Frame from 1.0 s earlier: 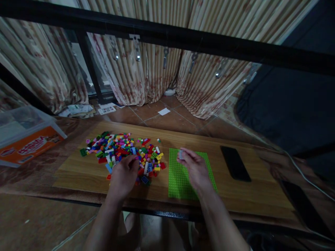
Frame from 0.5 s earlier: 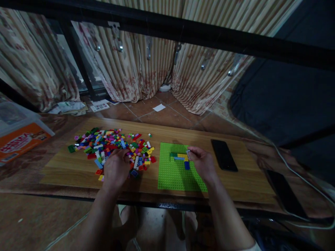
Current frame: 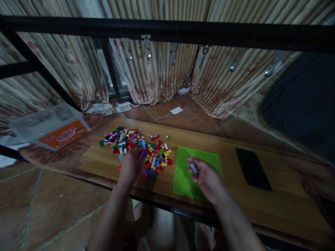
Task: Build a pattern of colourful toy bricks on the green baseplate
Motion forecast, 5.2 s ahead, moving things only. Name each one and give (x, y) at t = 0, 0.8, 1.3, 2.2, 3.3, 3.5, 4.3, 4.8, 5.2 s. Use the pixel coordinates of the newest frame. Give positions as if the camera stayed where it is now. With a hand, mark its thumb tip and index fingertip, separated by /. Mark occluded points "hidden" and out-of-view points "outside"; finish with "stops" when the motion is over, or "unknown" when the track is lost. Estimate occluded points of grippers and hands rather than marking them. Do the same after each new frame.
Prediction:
grey toy brick: (194, 167) (146, 143) (147, 145) (217, 173) (213, 168) (214, 169) (214, 167) hidden hidden
left hand: (137, 158)/(145, 150) (110, 159)/(113, 161) (120, 154)/(125, 157) (189, 161)/(190, 160) (191, 162)/(188, 158) (193, 166)/(195, 161) (194, 164)/(196, 164) (192, 166)/(196, 162) (190, 167)/(190, 157)
right hand: (194, 161)/(189, 161) (141, 144)/(145, 144) (145, 144)/(146, 146) (206, 169)/(202, 169) (202, 166)/(200, 165) (202, 166)/(200, 165) (203, 164)/(203, 163) (199, 166)/(196, 165) (199, 166)/(195, 165)

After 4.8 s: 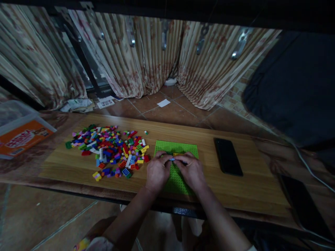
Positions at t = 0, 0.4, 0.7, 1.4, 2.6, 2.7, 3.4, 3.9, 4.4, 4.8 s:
grey toy brick: hidden hidden hidden hidden hidden hidden (190, 158) (192, 157) (189, 162) (167, 167)
left hand: (169, 162)/(173, 157) (167, 162)/(167, 152) (167, 163)/(168, 155) (167, 163)/(169, 156) (168, 165)/(172, 159) (169, 167)/(172, 160) (167, 170)/(171, 160) (168, 170)/(171, 159) (159, 167)/(160, 157) (158, 169)/(162, 163)
right hand: (176, 161)/(172, 160) (175, 160)/(172, 160) (175, 160)/(172, 162) (181, 158)/(178, 158) (176, 161)/(173, 164) (176, 160)/(173, 164) (179, 158)/(180, 158) (181, 156)/(183, 157) (190, 164)/(186, 154) (168, 169)/(167, 168)

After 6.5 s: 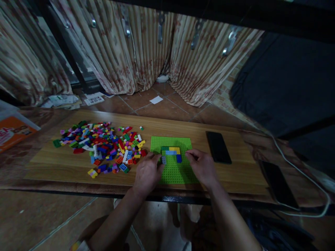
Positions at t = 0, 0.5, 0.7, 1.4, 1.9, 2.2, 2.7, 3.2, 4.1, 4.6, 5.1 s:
grey toy brick: (163, 160) (164, 159) (164, 160) (164, 159) (164, 160) (173, 161) (175, 161) (175, 160) (175, 158) (173, 157) (171, 158)
left hand: (163, 165)/(162, 158) (162, 164)/(163, 159) (162, 164)/(163, 160) (162, 164)/(163, 159) (160, 167)/(162, 159) (169, 168)/(171, 157) (173, 163)/(175, 161) (173, 161)/(175, 161) (173, 161)/(175, 163) (169, 162)/(174, 158) (154, 155)/(157, 149)
right hand: (187, 154)/(185, 155) (180, 157)/(177, 159) (180, 157)/(177, 158) (168, 161)/(167, 163) (166, 163)/(166, 164) (178, 164)/(175, 163) (189, 159)/(185, 158) (185, 157)/(182, 159) (178, 158)/(180, 160) (189, 152)/(185, 151) (176, 160)/(172, 156)

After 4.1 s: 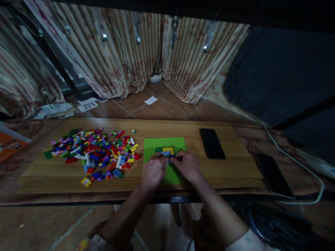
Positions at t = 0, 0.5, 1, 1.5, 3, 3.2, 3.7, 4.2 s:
grey toy brick: (170, 160) (166, 158) (165, 160) (162, 162) (172, 165) (172, 165) (137, 151) (118, 156)
left hand: (167, 163)/(169, 164) (163, 164)/(168, 159) (147, 158)/(150, 152) (150, 162)/(153, 155) (169, 167)/(170, 166) (169, 167)/(169, 166) (134, 155)/(135, 156) (114, 158)/(115, 159)
right hand: (173, 159)/(175, 160) (183, 152)/(179, 152) (169, 161)/(165, 158) (165, 165)/(164, 164) (178, 168)/(178, 166) (178, 168)/(178, 166) (169, 164)/(168, 165) (141, 171)/(138, 173)

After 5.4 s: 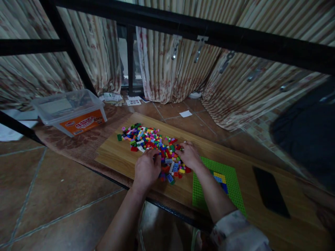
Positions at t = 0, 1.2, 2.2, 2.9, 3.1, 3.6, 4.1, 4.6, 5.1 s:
long red toy brick: hidden (228, 195) (227, 191) (225, 191) (226, 192) (222, 191) stops
small rounded red toy brick: (188, 169) (188, 169) (188, 169) (188, 169) (188, 169) (188, 169) (188, 169) (188, 169) (214, 172)
left hand: (158, 156)/(160, 154) (218, 193)/(219, 192) (219, 191)/(220, 192) (218, 190)/(219, 192) (218, 191)/(220, 190) (196, 163)/(195, 157) (175, 147)/(171, 142) (171, 150)/(169, 146) (193, 164)/(193, 161)
right hand: (176, 150)/(178, 147) (231, 199)/(227, 194) (229, 190)/(229, 192) (226, 190)/(227, 193) (228, 189)/(229, 193) (249, 179)/(240, 185) (198, 185)/(193, 184) (189, 172)/(186, 165) (218, 176)/(214, 169)

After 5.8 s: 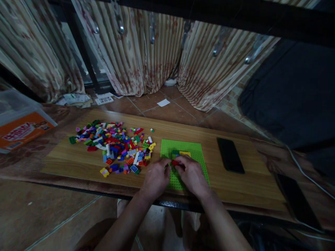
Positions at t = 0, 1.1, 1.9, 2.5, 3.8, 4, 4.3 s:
left hand: (169, 167)/(173, 163) (169, 168)/(173, 163) (169, 163)/(171, 160) (172, 164)/(173, 162) (165, 160)/(168, 158) (156, 155)/(161, 156) (166, 161)/(170, 160)
right hand: (178, 166)/(174, 165) (182, 158)/(183, 159) (182, 161)/(179, 162) (178, 162)/(176, 164) (179, 159)/(177, 160) (183, 156)/(181, 157) (188, 156)/(185, 157)

